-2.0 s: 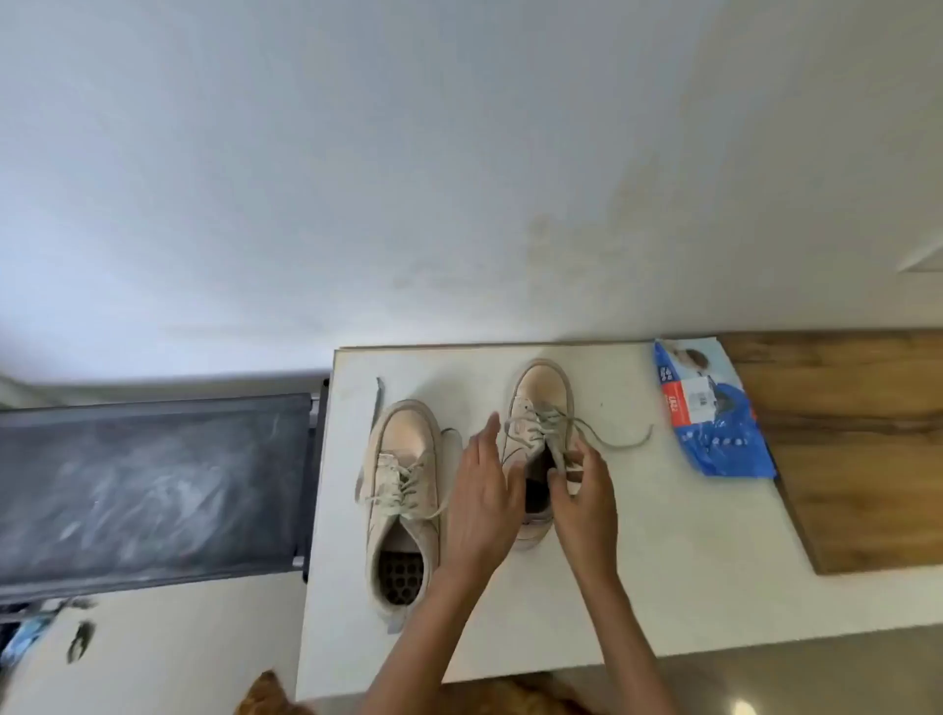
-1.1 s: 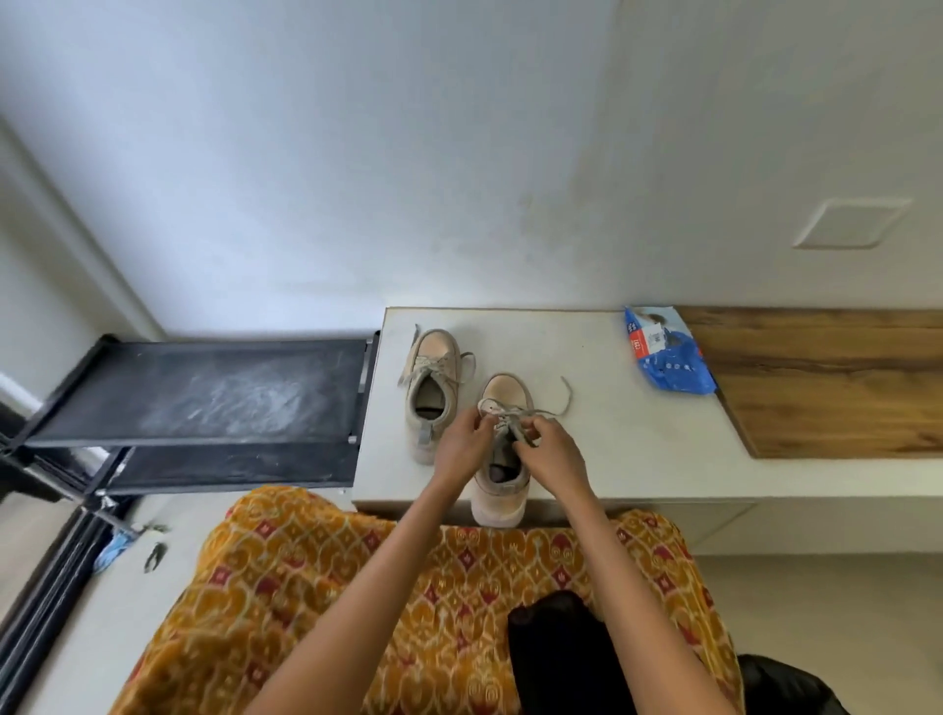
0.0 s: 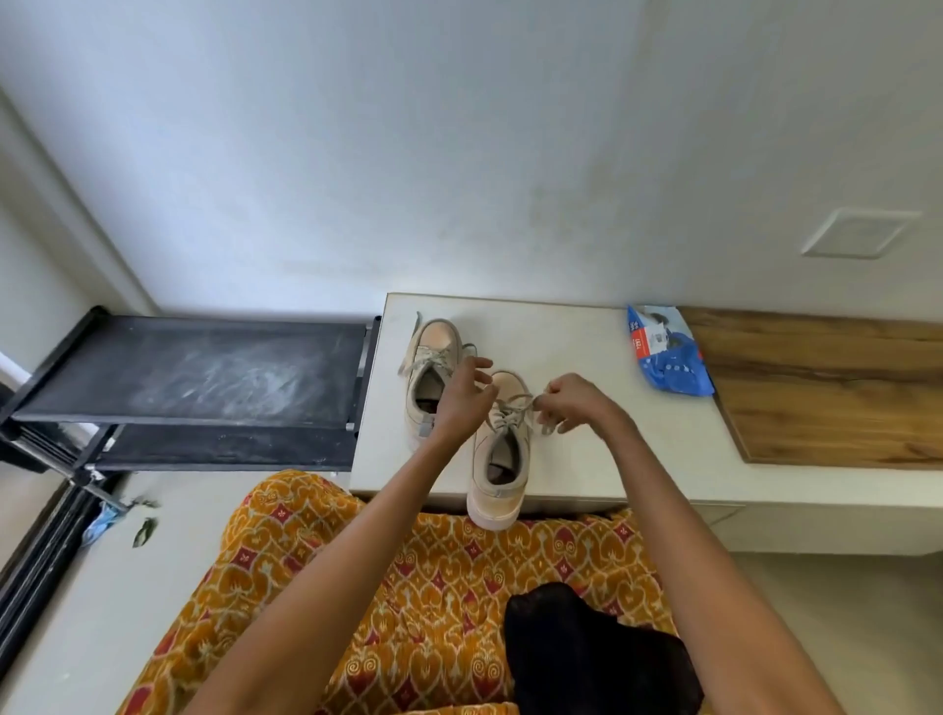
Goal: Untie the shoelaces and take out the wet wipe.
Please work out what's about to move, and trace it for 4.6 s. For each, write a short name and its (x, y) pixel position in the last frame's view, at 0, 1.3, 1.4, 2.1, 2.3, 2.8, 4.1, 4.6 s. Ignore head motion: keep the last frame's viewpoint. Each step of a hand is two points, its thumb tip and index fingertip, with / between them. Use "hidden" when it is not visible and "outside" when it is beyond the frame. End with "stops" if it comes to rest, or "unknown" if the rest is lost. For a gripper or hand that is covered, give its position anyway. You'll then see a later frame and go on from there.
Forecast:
left hand: (496, 382)/(491, 364) (491, 444)/(483, 433) (495, 448)/(485, 424) (491, 430)/(494, 432) (493, 432)/(501, 435) (494, 456)/(496, 460) (495, 447)/(497, 438) (484, 448)/(499, 443)
right hand: (533, 405)/(538, 414) (510, 454)/(495, 424) (513, 441)/(502, 419) (509, 478)/(515, 465) (509, 454)/(510, 454) (512, 452)/(512, 446) (517, 448)/(523, 415) (503, 456)/(505, 453)

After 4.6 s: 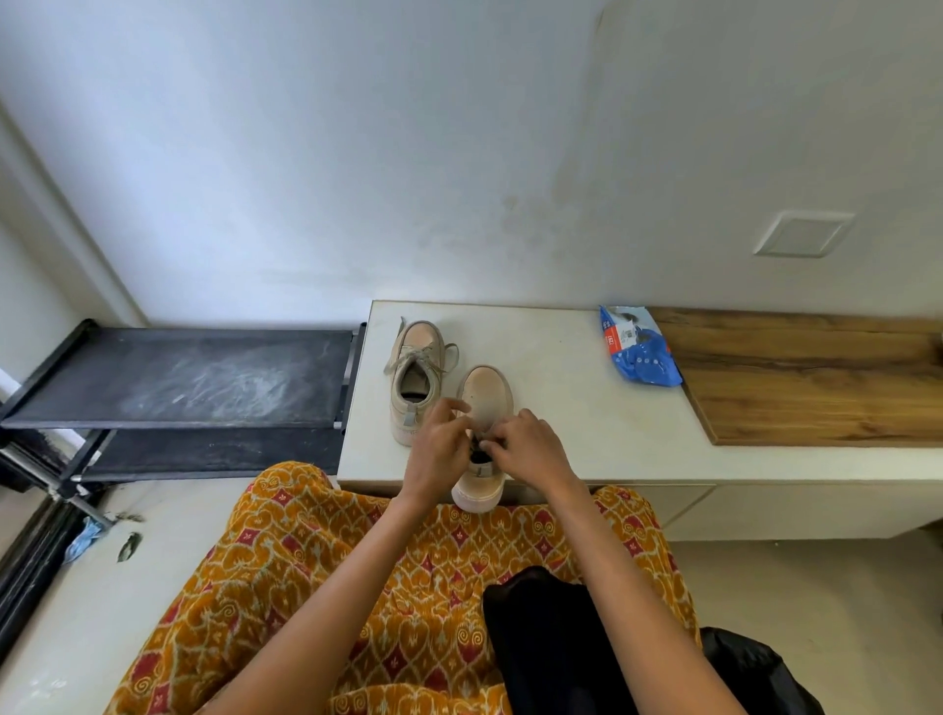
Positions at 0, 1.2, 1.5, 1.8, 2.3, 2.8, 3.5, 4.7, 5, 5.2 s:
blue wet wipe pack: (638, 346) (638, 346) (639, 340) (625, 355) (623, 356) (620, 355) (621, 356) (628, 368) (633, 362) (639, 339)
white wet wipe: hidden hidden hidden hidden hidden hidden (633, 336) (574, 359) (583, 358) (582, 356)
left hand: (465, 430)/(479, 425) (585, 367)/(586, 350) (607, 357)/(605, 340) (628, 369)/(617, 341) (631, 393)/(621, 361) (621, 337)/(626, 330) (628, 346)/(620, 337) (564, 338)/(568, 343) (568, 338)/(577, 343) (571, 339)/(579, 341)
right hand: (483, 437)/(486, 436) (601, 349)/(597, 344) (635, 332)/(639, 336) (630, 345)/(622, 350) (632, 342)/(629, 347) (633, 340)/(634, 340) (651, 321)/(649, 322) (596, 363)/(618, 371) (620, 361)/(625, 364) (625, 343)/(635, 341)

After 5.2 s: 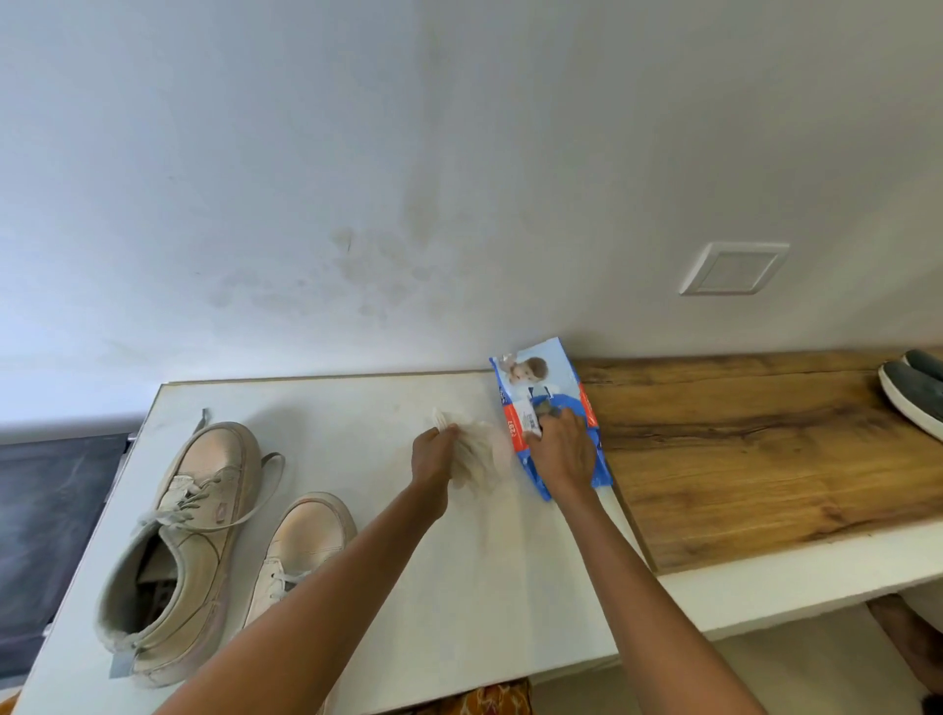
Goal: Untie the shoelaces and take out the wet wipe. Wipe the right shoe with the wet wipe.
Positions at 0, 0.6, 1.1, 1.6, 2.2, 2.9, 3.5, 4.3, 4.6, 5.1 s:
beige lace-up sneaker: (296, 587) (296, 587) (296, 587) (296, 587) (312, 614) (312, 614) (341, 547) (352, 541) stops
white wet wipe: (470, 456) (466, 437) (450, 453) (305, 582) (350, 596) (333, 608) (371, 578) (348, 596) (336, 578) (392, 541)
left hand: (453, 430)/(464, 434) (451, 416)/(452, 415) (441, 431)/(451, 434) (263, 573)/(281, 550) (230, 631)/(232, 613) outside (266, 652)/(271, 630) (273, 677)/(284, 599) (272, 669)/(286, 600) (266, 664)/(287, 595)
right hand: (531, 427)/(544, 420) (535, 410)/(536, 435) (457, 453)/(467, 422) (330, 557)/(326, 550) (370, 577)/(364, 559) (351, 593)/(345, 576) (393, 570)/(379, 559) (356, 584)/(345, 579) (346, 571)/(342, 558) (406, 534)/(406, 531)

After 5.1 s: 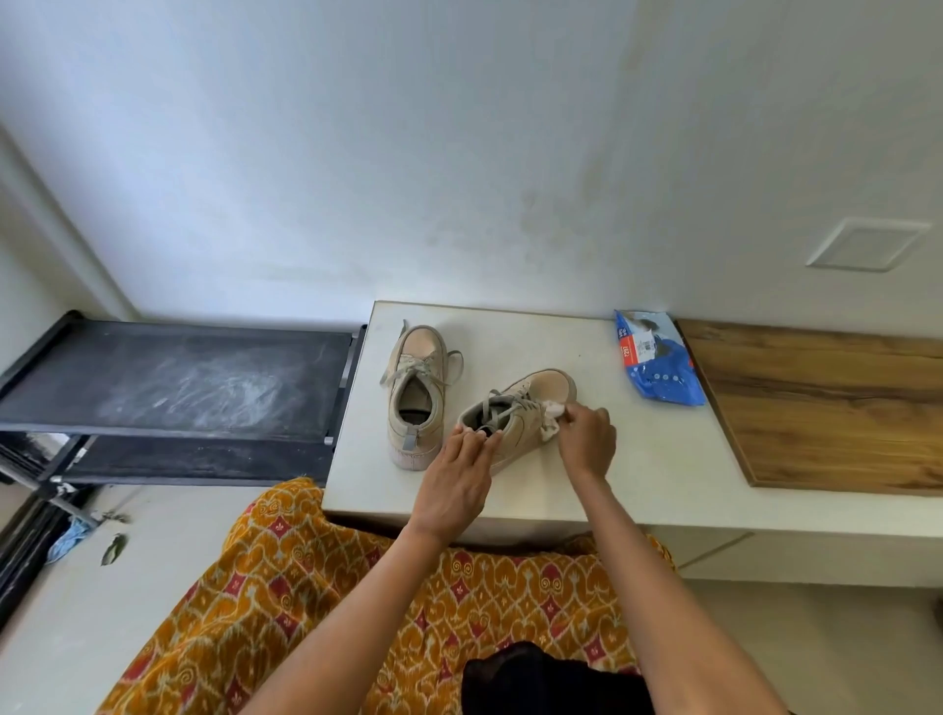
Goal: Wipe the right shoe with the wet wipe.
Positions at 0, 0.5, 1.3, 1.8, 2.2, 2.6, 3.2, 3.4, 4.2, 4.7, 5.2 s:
beige lace-up sneaker: (514, 417) (512, 415) (514, 415) (513, 415) (512, 415) (512, 415) (521, 430) (518, 430) (524, 437) stops
white wet wipe: (551, 417) (553, 403) (543, 415) (530, 432) (531, 430) (545, 411) (572, 405) (575, 404) (584, 406) (528, 415) (567, 434)
right hand: (564, 412)/(560, 413) (568, 392)/(564, 397) (552, 413)/(551, 420) (530, 439)/(524, 436) (529, 443)/(525, 427) (528, 432)/(534, 406) (555, 420)/(551, 405) (561, 423)/(564, 403) (575, 423)/(575, 402) (536, 412)/(524, 392) (584, 436)/(577, 423)

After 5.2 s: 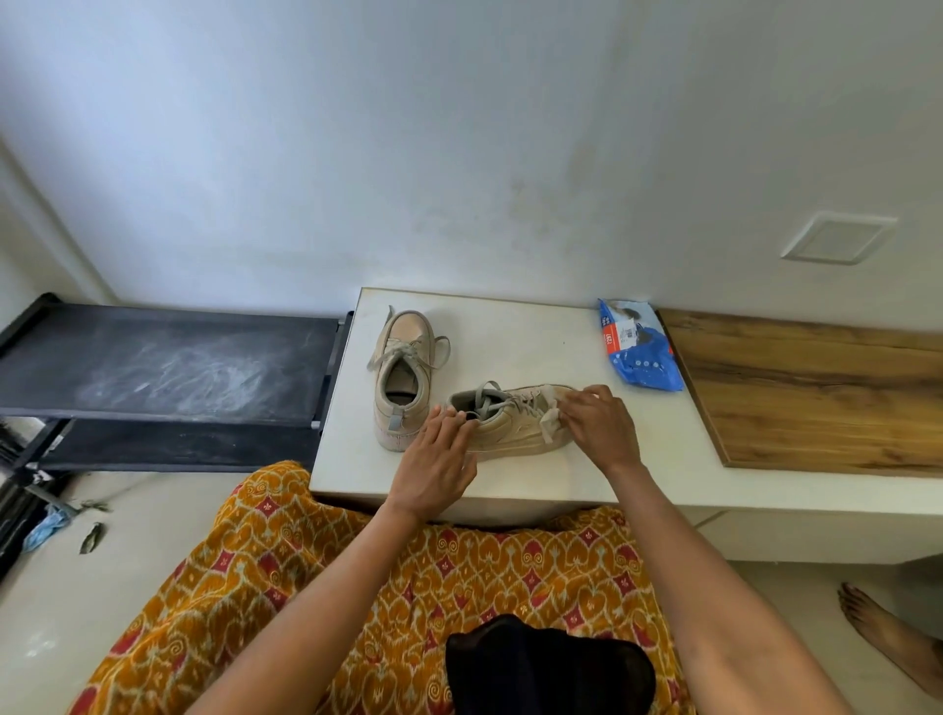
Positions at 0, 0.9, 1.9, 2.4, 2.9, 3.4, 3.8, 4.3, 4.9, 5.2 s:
white wet wipe: (551, 417) (548, 406) (552, 388) (559, 398) (578, 390) (566, 385) (531, 398) (531, 395) (560, 389) (574, 387)
left hand: (474, 454)/(470, 421) (473, 449)/(471, 420) (474, 447)/(471, 419) (479, 441)/(475, 425) (487, 438)/(491, 409) (488, 422)/(484, 417) stops
right hand: (567, 419)/(561, 406) (562, 417)/(555, 400) (546, 408)/(551, 388) (560, 404)/(557, 404) (578, 400)/(581, 394) (552, 396)/(548, 383) (543, 397)/(529, 390) (538, 416)/(526, 398) (552, 404)/(558, 383) (564, 404)/(574, 380)

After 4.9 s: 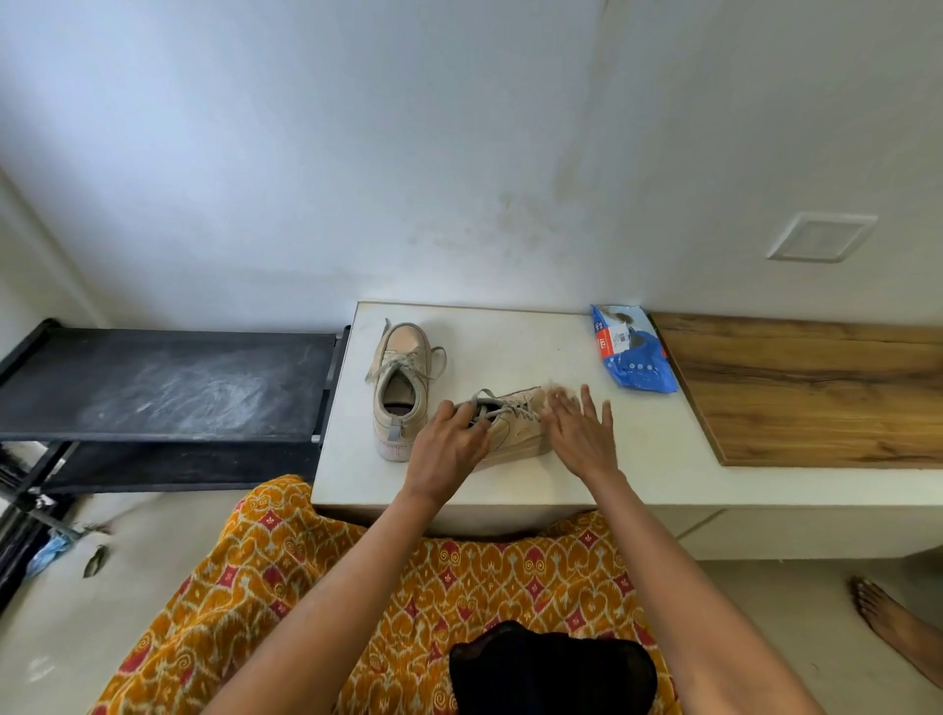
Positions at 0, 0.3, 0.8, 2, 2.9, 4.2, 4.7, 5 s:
white wet wipe: (556, 395) (570, 393) (572, 397) (537, 407) (550, 422) (535, 401) (529, 399) (551, 402)
left hand: (481, 430)/(478, 424) (483, 433)/(479, 429) (483, 437)/(479, 428) (472, 445)/(475, 441) (450, 473)/(471, 431) (477, 477)/(483, 431) (475, 473)/(480, 430) (474, 467)/(480, 428)
right hand: (548, 410)/(554, 389) (560, 410)/(569, 386) (559, 412)/(572, 388) (534, 421)/(532, 404) (558, 423)/(547, 415) (540, 393)/(536, 392) (537, 392)/(532, 392) (564, 386)/(559, 386)

